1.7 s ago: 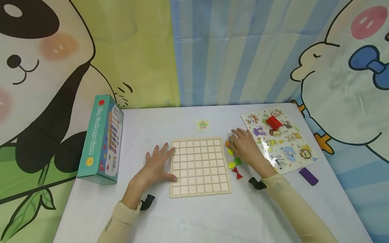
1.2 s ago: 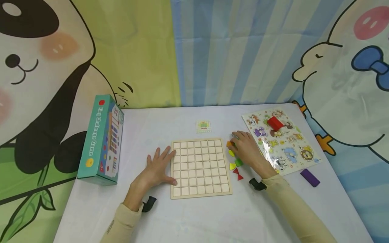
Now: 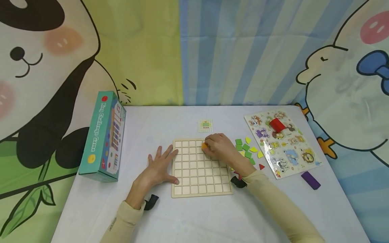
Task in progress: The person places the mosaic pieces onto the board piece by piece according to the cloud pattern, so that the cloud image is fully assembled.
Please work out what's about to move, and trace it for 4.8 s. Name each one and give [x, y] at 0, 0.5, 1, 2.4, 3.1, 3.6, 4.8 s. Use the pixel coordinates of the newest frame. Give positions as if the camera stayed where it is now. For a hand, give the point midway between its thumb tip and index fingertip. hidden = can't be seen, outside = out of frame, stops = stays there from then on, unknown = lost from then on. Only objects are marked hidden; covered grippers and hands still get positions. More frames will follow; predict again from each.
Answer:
yellow quarter-circle tile: [248, 140] [248, 140] [248, 140] hidden hidden [250, 141] [238, 141]
right hand: [203, 147] [198, 150] [198, 151] [224, 143] [247, 144] [250, 143] [233, 142]

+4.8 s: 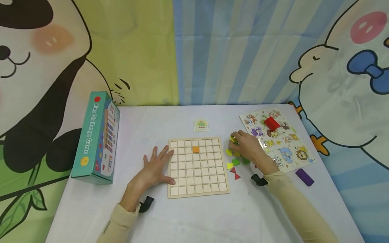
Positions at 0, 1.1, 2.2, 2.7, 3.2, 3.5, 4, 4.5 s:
yellow quarter-circle tile: [234, 140] [202, 149] stops
right hand: [229, 141] [200, 151] [215, 148] [243, 147] [248, 150] [246, 148] stops

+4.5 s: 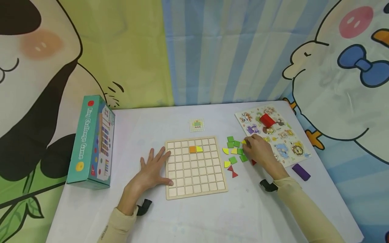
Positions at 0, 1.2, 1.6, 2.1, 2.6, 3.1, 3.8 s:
yellow quarter-circle tile: [244, 142] [223, 143] [211, 151] [208, 155] stops
right hand: [243, 144] [219, 144] [208, 151] [204, 156] [204, 157] [219, 152] [249, 152]

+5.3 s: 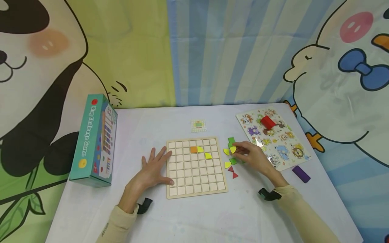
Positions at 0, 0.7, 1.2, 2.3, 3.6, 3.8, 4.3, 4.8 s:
yellow quarter-circle tile: [233, 149] [223, 156] [223, 155] [208, 163] stops
green square tile: [241, 152] [241, 152] [241, 152] [241, 152] [240, 151] [240, 151] [240, 151] [227, 151]
right hand: [232, 152] [222, 158] [220, 157] [208, 166] [237, 153] [239, 154] [238, 154] [227, 153]

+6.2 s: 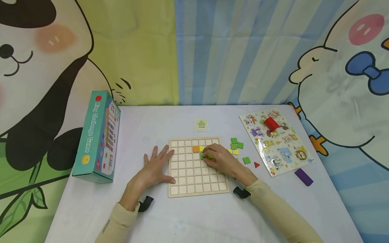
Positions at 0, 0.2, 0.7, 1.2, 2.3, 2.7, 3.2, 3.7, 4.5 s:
green square tile: [246, 161] [246, 161] [246, 161] [246, 161] [246, 160] [246, 160] [232, 159] [210, 162] [204, 163]
right hand: [202, 160] [202, 160] [201, 159] [206, 159] [245, 163] [245, 163] [231, 161] [209, 165] [202, 167]

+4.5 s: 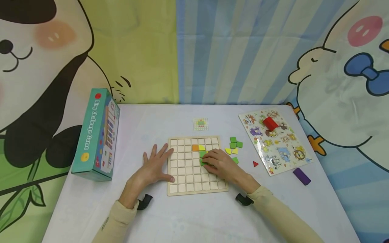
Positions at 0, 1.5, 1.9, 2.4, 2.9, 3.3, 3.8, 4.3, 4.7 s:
green square tile: [239, 144] [239, 144] [240, 144] [240, 144] [239, 145] [231, 145] [206, 149] [197, 154] [195, 154]
right hand: [202, 166] [204, 162] [228, 147] [240, 146] [240, 147] [231, 148] [206, 151] [196, 156] [195, 156]

